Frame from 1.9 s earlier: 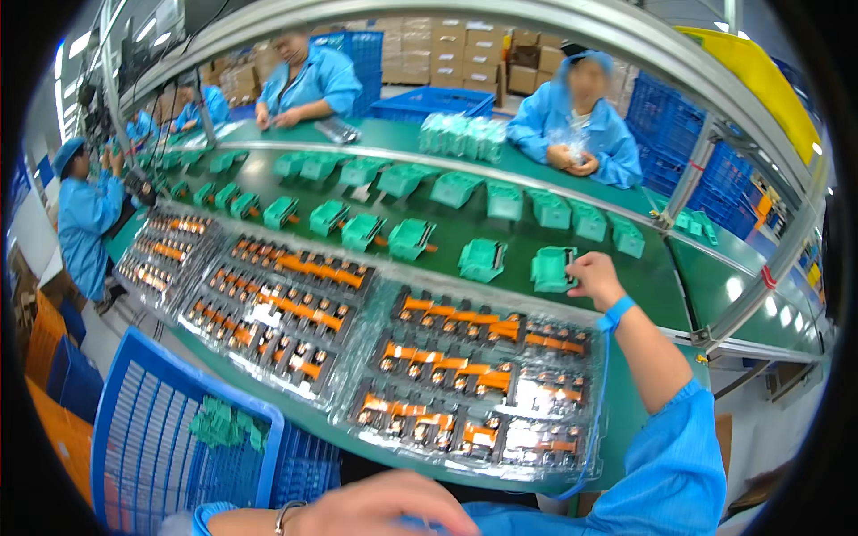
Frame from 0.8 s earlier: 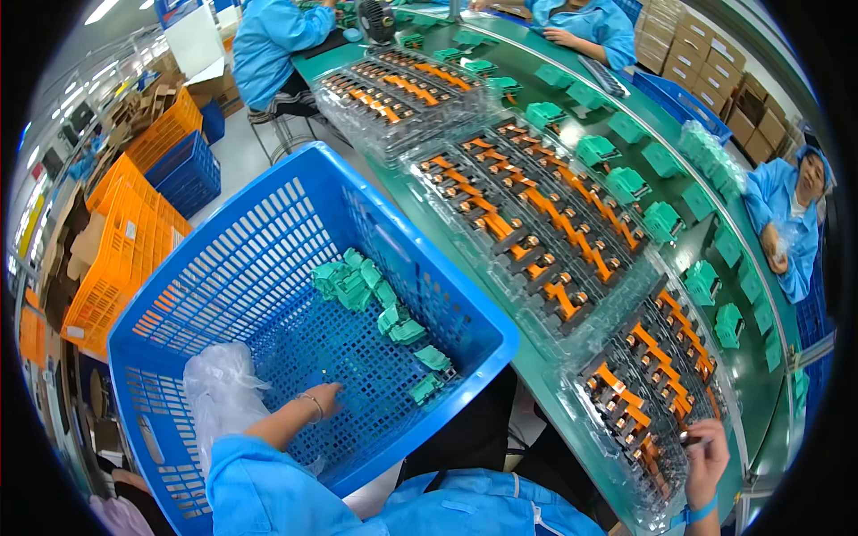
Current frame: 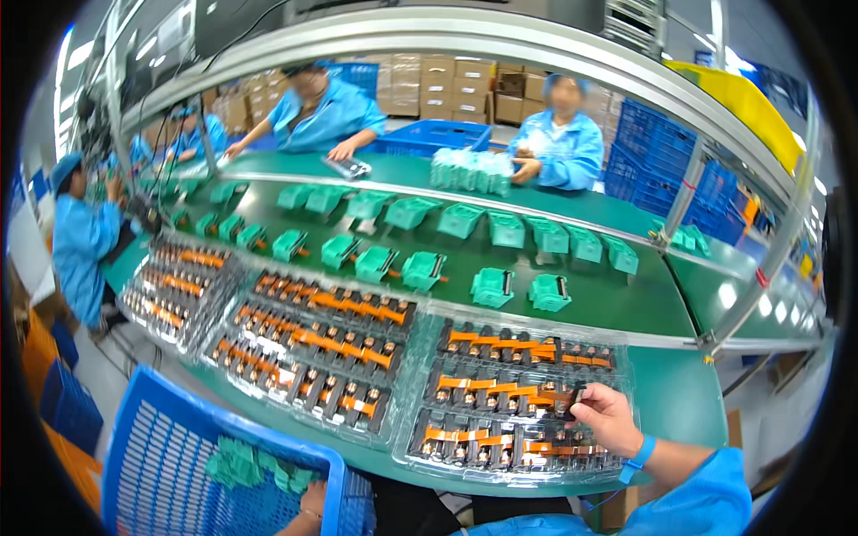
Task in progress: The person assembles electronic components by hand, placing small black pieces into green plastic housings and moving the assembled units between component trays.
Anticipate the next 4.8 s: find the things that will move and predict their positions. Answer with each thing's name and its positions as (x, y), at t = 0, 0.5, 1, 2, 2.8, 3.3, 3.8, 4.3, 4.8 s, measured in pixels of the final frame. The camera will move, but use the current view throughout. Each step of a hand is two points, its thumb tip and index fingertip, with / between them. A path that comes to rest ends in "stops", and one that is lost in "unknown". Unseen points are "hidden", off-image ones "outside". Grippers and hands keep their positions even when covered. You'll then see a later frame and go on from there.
green plastic housing: (307, 479) (188, 452) (441, 402) (454, 415) (470, 427) (478, 431) (481, 431) (475, 422) (567, 304)
black piece with orange ribbon: (575, 401) (559, 371) (536, 353) (516, 399) (498, 410) (500, 418) (500, 419) (491, 408) (574, 300)
left hand: (332, 495)/(330, 484) (197, 479)/(180, 454) (445, 426)/(419, 391) (480, 444)/(463, 416) (497, 457)/(482, 435) (503, 460)/(487, 444) (505, 460)/(488, 445) (487, 448)/(472, 434) (442, 445)/(422, 412)
right hand: (575, 408)/(577, 404) (573, 376)/(567, 371) (555, 360)/(549, 356) (539, 409)/(536, 390) (522, 415)/(516, 401) (518, 422)/(515, 408) (519, 427)/(525, 418) (521, 418)/(515, 408) (583, 311)/(584, 308)

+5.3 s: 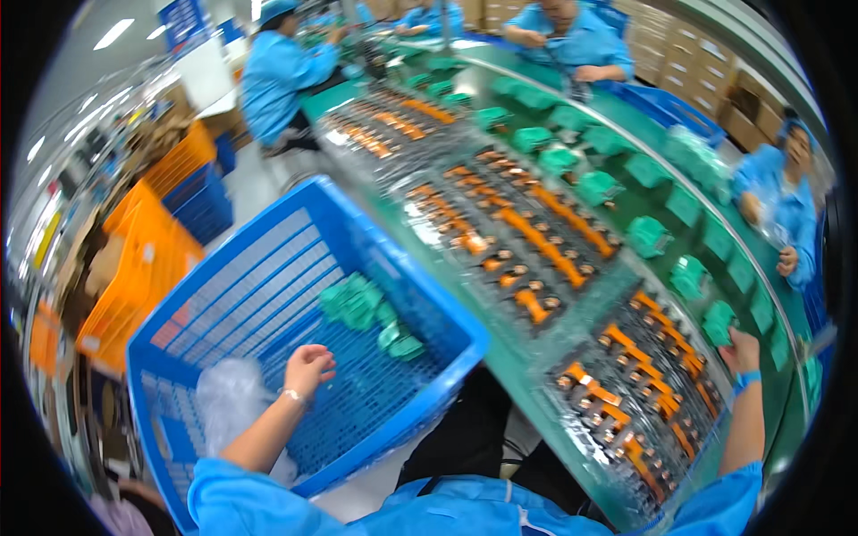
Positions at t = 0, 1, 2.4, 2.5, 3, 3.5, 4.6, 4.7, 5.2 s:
green plastic housing: (719, 323) (709, 295) stops
green plastic housing: (404, 347) (406, 350) (637, 361) (633, 359) (634, 362) (628, 364) (621, 385) (621, 386) (647, 356)
black piece with orange ribbon: hidden hidden (596, 428) (597, 428) (692, 402) (666, 370) (633, 386) (634, 387) (659, 366)
left hand: (330, 357)/(326, 350) (402, 355)/(402, 339) (617, 379)/(622, 334) (614, 383)/(616, 329) (616, 389)/(617, 331) (615, 395)/(615, 334) (616, 416)/(632, 353) (616, 417)/(633, 353) (647, 415)/(671, 386)
right hand: (730, 334)/(730, 335) (753, 413)/(750, 414) (587, 459)/(600, 436) (589, 456)/(605, 439) (692, 417)/(709, 390) (672, 387)/(682, 376) (640, 400)/(652, 388) (640, 400)/(652, 389) (661, 376)/(674, 374)

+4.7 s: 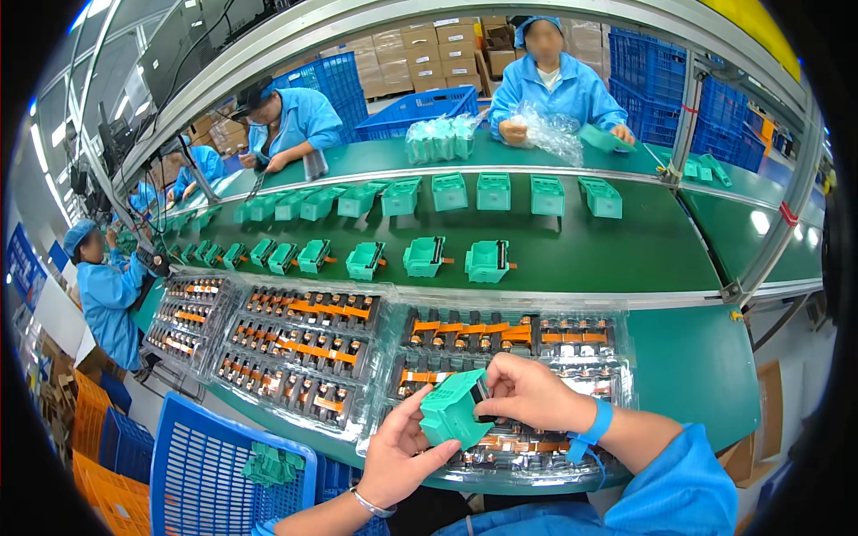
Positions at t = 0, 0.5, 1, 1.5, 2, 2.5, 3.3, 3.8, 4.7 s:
green plastic housing: (454, 410) (471, 362) (486, 327) (499, 301) (555, 255) (530, 260) (489, 265) stops
green plastic housing: hidden hidden hidden hidden hidden hidden (325, 467) (296, 486) (414, 406)
black piece with orange ribbon: (481, 394) (497, 356) (511, 328) (520, 309) (575, 253) hidden hidden (509, 257) (509, 257)
left hand: (455, 445)/(429, 387) (447, 448)/(441, 418) unknown
right hand: (481, 410)/(490, 390) (493, 372)/(507, 358) (503, 340)/(517, 327) (523, 317)/(531, 313) (569, 255)/(580, 250) (555, 269)/(555, 262) (627, 289)/(623, 287) (558, 412)/(552, 407) (455, 481)/(450, 449)

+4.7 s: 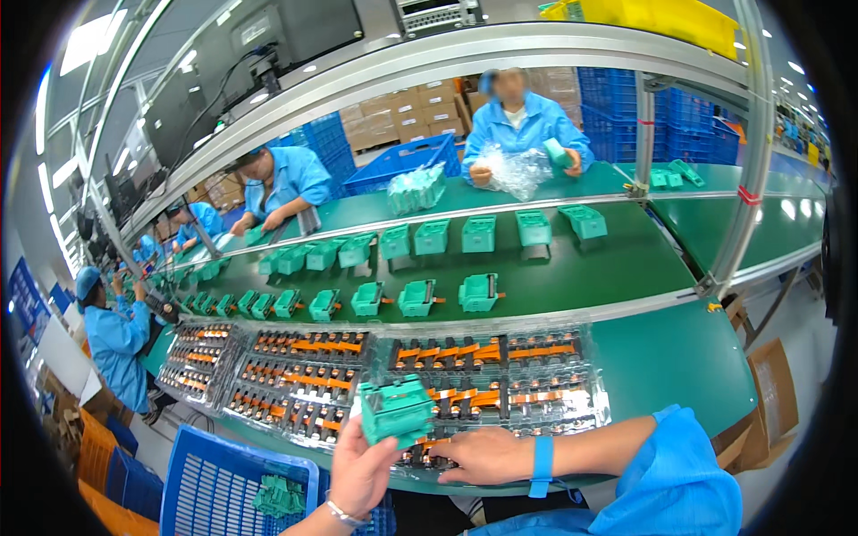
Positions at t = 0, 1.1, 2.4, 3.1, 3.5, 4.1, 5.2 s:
green plastic housing: (395, 410) (437, 416) (406, 401) (422, 414) (428, 420) (433, 414) (504, 281)
black piece with orange ribbon: (440, 456) (431, 372) (454, 369) (441, 387) (446, 401) (445, 399) hidden
left hand: (391, 442)/(381, 414) (418, 446)/(428, 428) (403, 429)/(392, 416) (414, 440)/(403, 426) (424, 446)/(409, 433) (411, 438)/(405, 427) outside
right hand: (441, 482)/(437, 456) (436, 401)/(429, 386) (458, 378)/(455, 367) (448, 395)/(451, 391) (447, 409)/(453, 402) (450, 397)/(449, 392) (522, 268)/(530, 272)

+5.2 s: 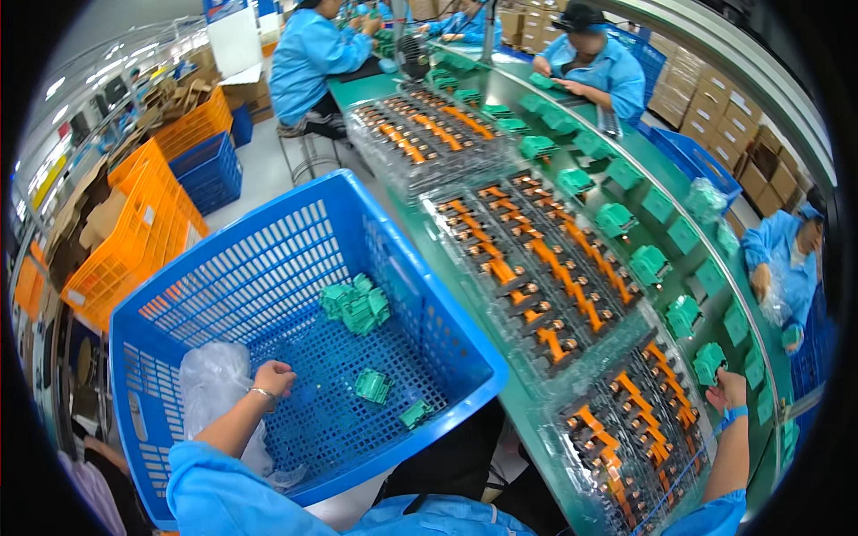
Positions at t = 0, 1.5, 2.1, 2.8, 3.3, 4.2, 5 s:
green plastic housing: (709, 363) (714, 346) stops
green plastic housing: (373, 386) (487, 379) (623, 389) (604, 405) (607, 402) (608, 439) (609, 448)
black piece with orange ribbon: hidden (579, 438) (598, 446) (685, 410) (693, 415) (653, 438) (634, 446)
left hand: (295, 373)/(289, 366) (451, 343)/(500, 339) (619, 403)/(629, 379) (607, 426)/(616, 389) (607, 412)/(613, 390) (609, 462)/(623, 405) (615, 462)/(630, 422)
right hand: (721, 368)/(719, 377) (563, 472)/(575, 438) (586, 475)/(598, 450) (693, 408)/(681, 394) (694, 416)/(691, 401) (651, 456)/(659, 437) (635, 458)/(635, 452)

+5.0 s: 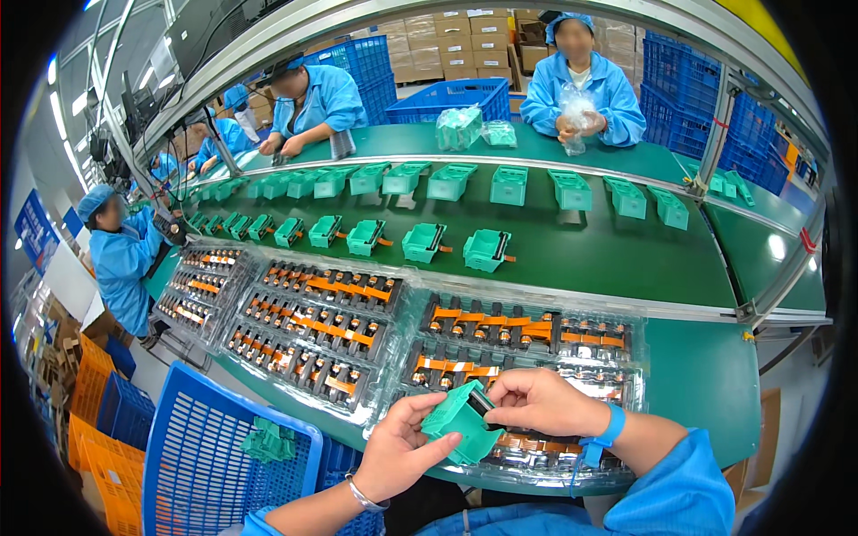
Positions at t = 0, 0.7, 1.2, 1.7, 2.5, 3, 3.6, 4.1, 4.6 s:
green plastic housing: (463, 422) (520, 302) (546, 260) stops
black piece with orange ribbon: (483, 406) (545, 300) (563, 257) hidden hidden (528, 249) (528, 249) (528, 249) hidden
left hand: (456, 439)/(446, 397) (426, 413)/(419, 379) (425, 418)/(421, 388) (236, 402)/(229, 387) (267, 435)/(253, 424) (297, 401)/(288, 391) (297, 424)/(289, 415) (292, 443)/(282, 434) (268, 448)/(266, 444)
right hand: (490, 417)/(490, 409) (547, 309)/(550, 308) (559, 258)/(566, 263) (587, 277)/(582, 274) (636, 334)/(634, 330) (643, 352)/(642, 349) (643, 354)/(642, 351) (653, 356)/(652, 353) (658, 347)/(657, 347)

